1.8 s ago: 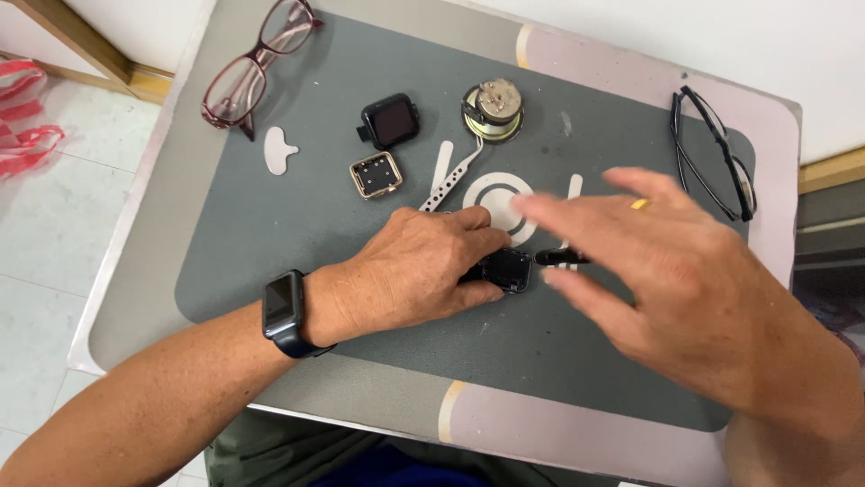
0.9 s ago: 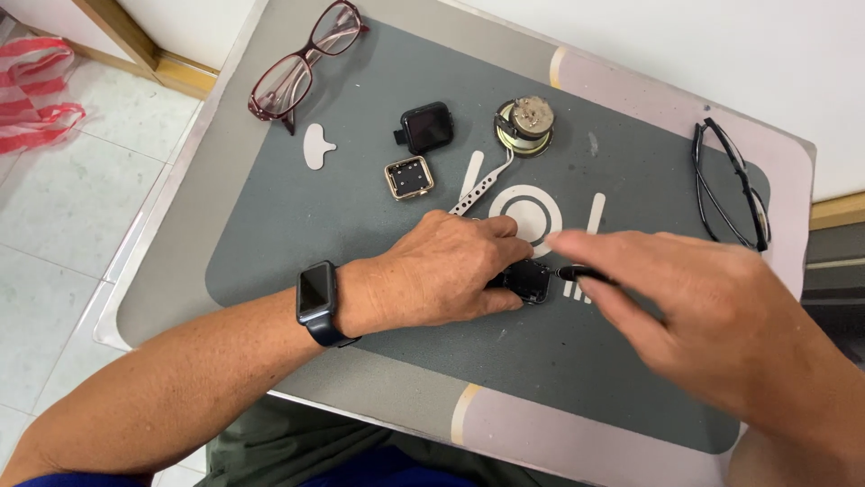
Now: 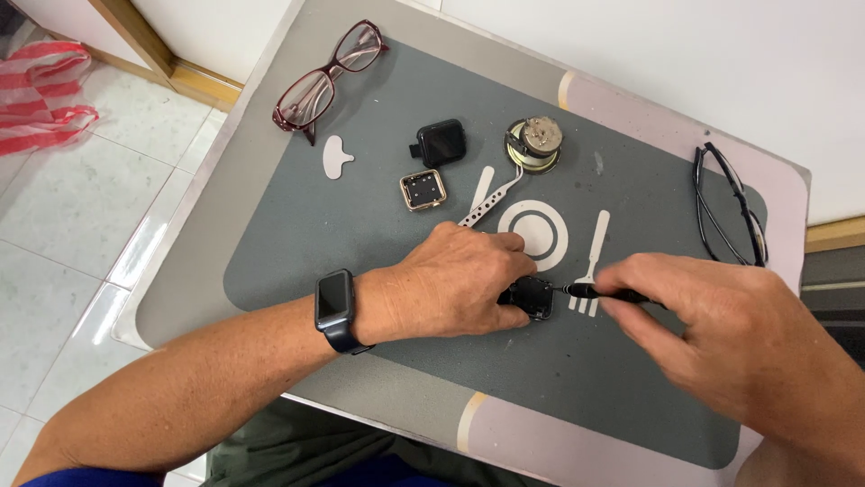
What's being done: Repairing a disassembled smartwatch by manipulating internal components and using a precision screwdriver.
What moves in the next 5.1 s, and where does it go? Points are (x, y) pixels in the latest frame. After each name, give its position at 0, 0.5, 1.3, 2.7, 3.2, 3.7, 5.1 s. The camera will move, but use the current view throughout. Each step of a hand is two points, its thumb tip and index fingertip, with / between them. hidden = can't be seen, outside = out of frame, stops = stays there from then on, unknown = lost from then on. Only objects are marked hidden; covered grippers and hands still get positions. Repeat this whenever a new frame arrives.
black precision screwdriver: (619, 294) (623, 289) (600, 296) (586, 294) (616, 289) hidden (624, 283)
left hand: (523, 315)/(507, 289) (522, 317)/(507, 286) (523, 316)/(505, 286) (511, 314)/(534, 272) (513, 312)/(531, 268) (514, 313)/(526, 270) (519, 316)/(523, 274)
right hand: (612, 304)/(608, 288) (597, 294)/(587, 272) (605, 309)/(566, 268) (602, 298)/(563, 262) (595, 284)/(570, 252) (588, 289)/(566, 255) (591, 287)/(575, 239)

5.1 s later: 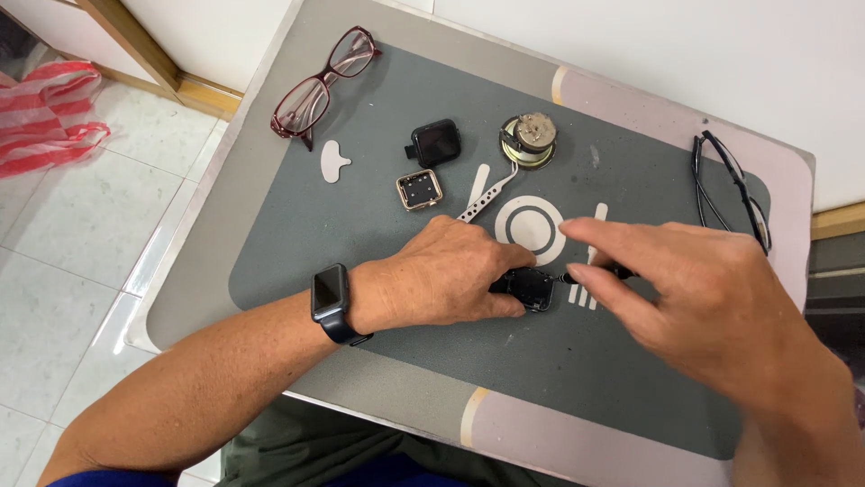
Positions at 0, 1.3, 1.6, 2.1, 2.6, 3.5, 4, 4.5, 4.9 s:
black precision screwdriver: (616, 272) (609, 273) (611, 275) (583, 279) (605, 275) (573, 274) (607, 273) (571, 276) (581, 276)
right hand: (585, 277)/(567, 230) (584, 274)/(562, 240) (581, 269)/(562, 238) (591, 279)/(552, 240) (568, 260)/(562, 230) (580, 266)/(554, 238) (574, 263)/(560, 229) (581, 275)/(548, 241) (575, 268)/(563, 240)

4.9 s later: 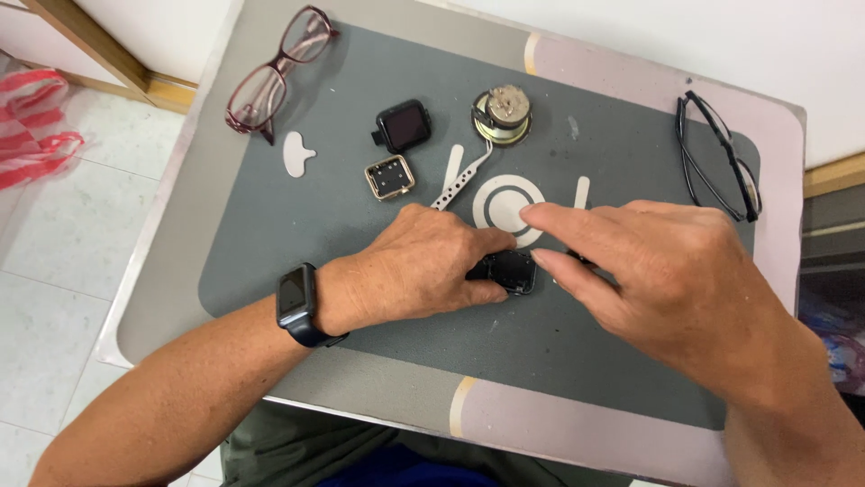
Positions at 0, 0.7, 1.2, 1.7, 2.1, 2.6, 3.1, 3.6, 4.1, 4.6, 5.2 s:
black precision screwdriver: (556, 258) (573, 255) (589, 250) (587, 250) (581, 245) (601, 249) (596, 254) (600, 256) (609, 249) (604, 256) (617, 255)
left hand: (498, 294)/(505, 250) (500, 291)/(498, 256) (499, 293)/(500, 254) (496, 291)/(500, 249) (498, 288)/(495, 254) (496, 290)/(495, 253) (499, 291)/(489, 257) (499, 291)/(486, 263) (498, 293)/(490, 259) (499, 294)/(491, 260) (498, 294)/(499, 256)
right hand: (551, 249)/(536, 221) (564, 268)/(530, 210) (583, 260)/(546, 199) (550, 236)/(539, 191) (569, 247)/(535, 185) (567, 246)/(561, 182) (572, 256)/(566, 186) (576, 286)/(583, 186) (581, 240)/(596, 179) (584, 262)/(593, 183) (611, 258)/(618, 184)

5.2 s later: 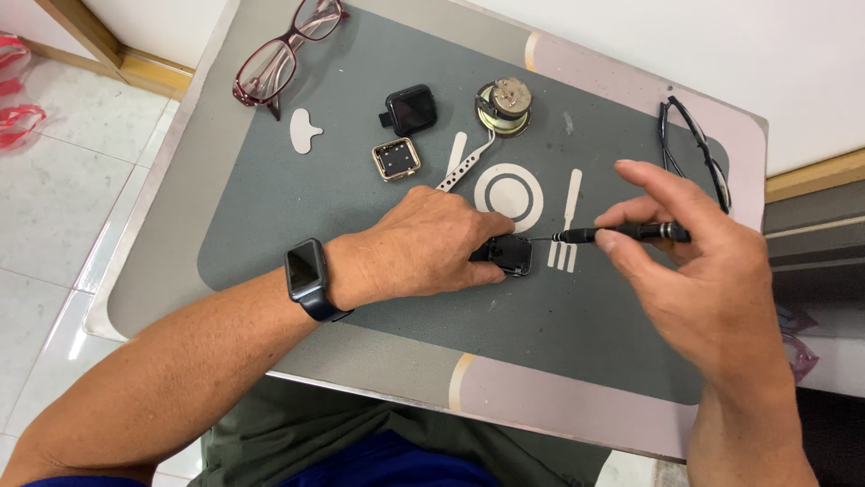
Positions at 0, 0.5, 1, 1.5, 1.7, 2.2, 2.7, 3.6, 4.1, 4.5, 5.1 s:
black precision screwdriver: (615, 234) (649, 196) (647, 193) (669, 187) (675, 185) (666, 204) (659, 209) (653, 209) stops
small silver and black watch component: hidden hidden hidden hidden (492, 115) (542, 168) (547, 177) (530, 171) (532, 187) (540, 190) (504, 190)
left hand: (498, 274)/(497, 239) (510, 287)/(515, 217) (491, 125)/(468, 120) (498, 109)/(486, 106) (493, 107)/(499, 106) (537, 160)/(545, 159) (540, 181)/(546, 173) (542, 189)/(548, 161) (548, 198)/(563, 142) (536, 165)/(558, 171) (517, 148)/(530, 150)
right hand: (610, 237)/(619, 169) (666, 198)/(685, 149) (668, 190)/(681, 147) (694, 184)/(711, 140) (702, 184)/(720, 141) (690, 201)/(717, 152) (682, 205)/(711, 158) (679, 207)/(706, 160) stops

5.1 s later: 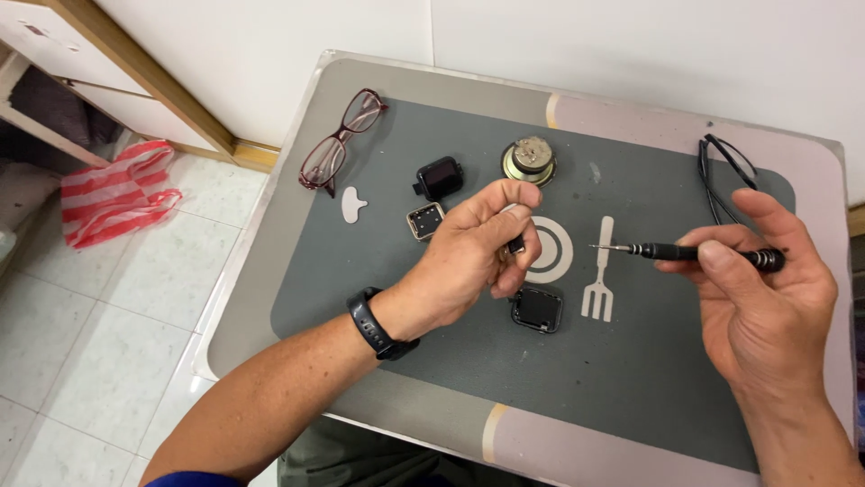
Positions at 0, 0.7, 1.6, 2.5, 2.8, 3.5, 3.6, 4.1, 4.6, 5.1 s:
black precision screwdriver: (684, 253) (682, 254) (681, 257) (677, 257) (677, 256) (676, 256) (674, 256) (672, 257) (670, 259) (715, 246)
small silver and black watch component: (515, 243) (506, 237) (513, 230) hidden hidden (524, 250) (523, 247) (529, 249) (535, 252) (558, 300)
left hand: (524, 205)/(536, 206) (521, 201)/(528, 201) (542, 247)/(547, 246) (528, 233)/(553, 212) (532, 239)/(533, 243) (524, 245)/(543, 239) (522, 253)/(546, 234) (543, 248)/(558, 232) (531, 256)/(555, 236) (538, 304)/(582, 261)
right hand: (711, 249)/(734, 197) (706, 251)/(731, 198) (707, 253)/(729, 200) (702, 250)/(723, 200) (702, 250)/(724, 199) (697, 249)/(718, 200) (695, 249)/(716, 200) (692, 249)/(713, 201) (682, 251)/(706, 206) (729, 234)/(770, 193)

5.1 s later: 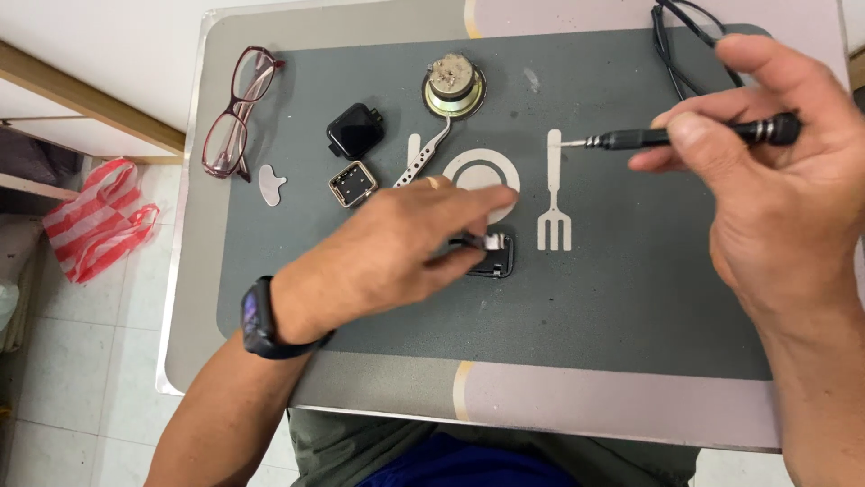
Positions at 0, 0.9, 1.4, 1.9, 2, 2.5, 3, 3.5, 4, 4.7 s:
black precision screwdriver: (665, 137) (645, 152) (625, 170) (625, 168) (626, 166) (632, 169) (629, 168) (610, 196) (609, 197) (614, 215)
small silver and black watch component: (491, 242) (487, 244) (484, 240) (484, 243) (485, 245) (475, 230) (480, 253) (472, 251) (467, 243) (475, 236)
left hand: (477, 250)/(507, 193) (487, 254)/(489, 239) (479, 223)/(466, 230) (483, 257)/(485, 219) (480, 254)/(479, 241) (470, 246)/(478, 218) (473, 267)/(492, 240) (466, 263)/(478, 252) (465, 251)/(480, 236) (475, 227)/(496, 219)
right hand: (679, 119)/(721, 52) (655, 131)/(681, 69) (630, 152)/(645, 94) (634, 145)/(650, 87) (634, 143)/(650, 86) (643, 149)/(660, 90) (637, 150)/(657, 92) (615, 179)/(620, 117) (612, 178)/(616, 118) (604, 208)/(625, 135)

